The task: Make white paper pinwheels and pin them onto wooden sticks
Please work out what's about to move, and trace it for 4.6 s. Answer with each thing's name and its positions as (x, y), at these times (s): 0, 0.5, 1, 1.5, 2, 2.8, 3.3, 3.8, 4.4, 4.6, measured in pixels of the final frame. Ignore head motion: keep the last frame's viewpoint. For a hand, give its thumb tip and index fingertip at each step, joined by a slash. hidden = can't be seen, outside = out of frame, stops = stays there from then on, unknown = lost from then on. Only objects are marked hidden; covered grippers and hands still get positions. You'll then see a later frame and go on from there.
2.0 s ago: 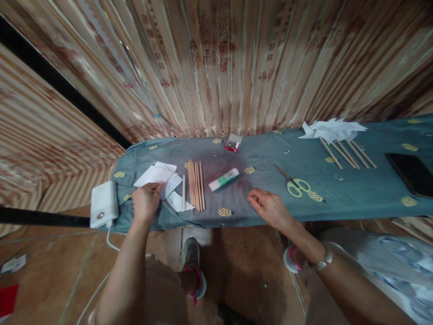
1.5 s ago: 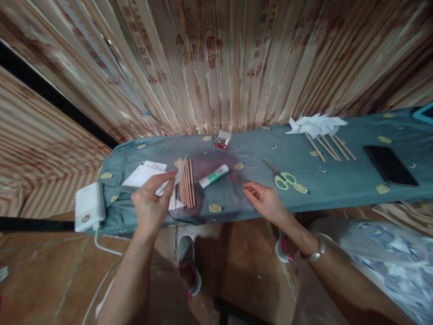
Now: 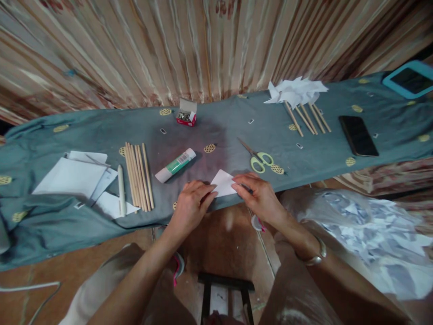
left hand: (217, 193)/(218, 190) (225, 207)/(232, 191) (227, 211)/(232, 191) (228, 211)/(233, 190) (227, 210)/(232, 191) (203, 214)/(209, 196) (200, 215)/(207, 198) (207, 207)/(210, 186) (216, 196)/(223, 192) (217, 196)/(220, 194)
right hand: (234, 185)/(229, 187) (230, 178)/(229, 181) (230, 177)/(230, 181) (229, 175)/(231, 181) (230, 175)/(230, 180) (248, 184)/(244, 171) (244, 182)/(240, 173) (232, 186)/(232, 187) (232, 195)/(223, 189) (241, 196)/(227, 188)

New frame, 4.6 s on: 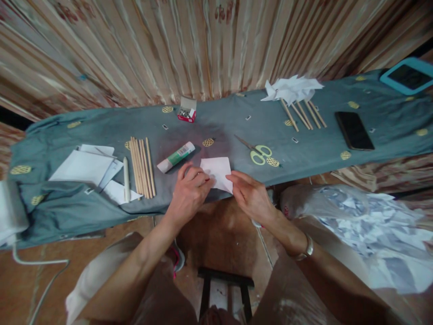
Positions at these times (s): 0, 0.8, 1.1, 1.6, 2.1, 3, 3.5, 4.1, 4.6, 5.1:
white paper square: (217, 173) (215, 177) (214, 177) (214, 175) (214, 174) (215, 174) (216, 175) (214, 177) (215, 179) (202, 175)
left hand: (213, 185)/(216, 184) (210, 191)/(212, 190) (205, 185)/(206, 178) (219, 202)/(223, 184) (219, 203)/(221, 183) (218, 203)/(221, 182) (214, 203)/(219, 184) (192, 212)/(200, 193) (193, 212)/(198, 194) (197, 181)/(199, 188)
right hand: (235, 185)/(222, 178) (229, 178)/(225, 180) (225, 173)/(224, 174) (224, 171)/(223, 170) (223, 171)/(222, 166) (223, 173)/(223, 165) (226, 176)/(227, 161) (238, 172)/(236, 169) (228, 177)/(226, 174) (220, 178)/(216, 178)

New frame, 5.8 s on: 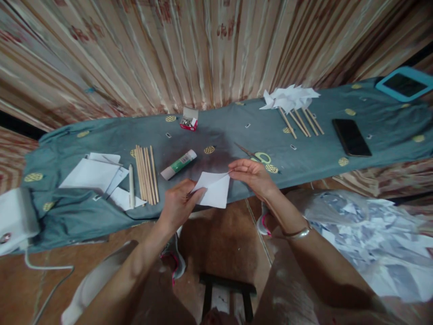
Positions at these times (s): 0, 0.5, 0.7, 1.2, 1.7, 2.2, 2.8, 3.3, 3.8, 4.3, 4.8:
white paper square: (212, 189) (215, 189) (214, 189) (214, 185) (216, 185) (218, 181) (206, 174) (193, 165) (176, 155) (174, 153) (187, 154)
green-handled scissors: (254, 156) (254, 156) (254, 156) (254, 156) (254, 156) (254, 156) (254, 157) (252, 157) (228, 169) (214, 198) (217, 190)
left hand: (204, 189)/(201, 196) (210, 190)/(205, 195) (211, 191)/(208, 191) (211, 189)/(209, 187) (212, 188)/(209, 189) (214, 185)/(212, 187) (198, 176)/(197, 174) (186, 167)/(184, 168) (170, 158)/(168, 157) (169, 156)/(168, 153) (186, 162)/(182, 160)
right hand: (227, 175)/(230, 167) (230, 174)/(235, 164) (231, 174)/(236, 164) (236, 167)/(238, 160) (237, 166)/(242, 160) (229, 174)/(231, 163) (256, 159)/(253, 157) (258, 163)/(255, 156) (229, 178)/(228, 169) (204, 216)/(202, 198) (208, 205)/(204, 194)

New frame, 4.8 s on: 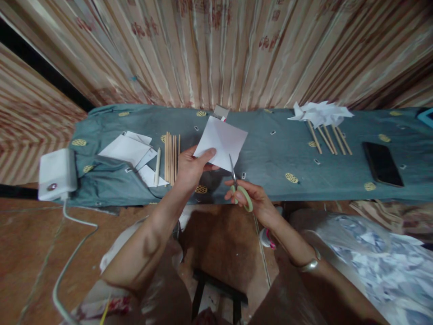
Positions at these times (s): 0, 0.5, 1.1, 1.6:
left hand: (219, 150)/(213, 149) (226, 158)/(220, 159) (221, 155)/(219, 157) (222, 157)/(220, 159)

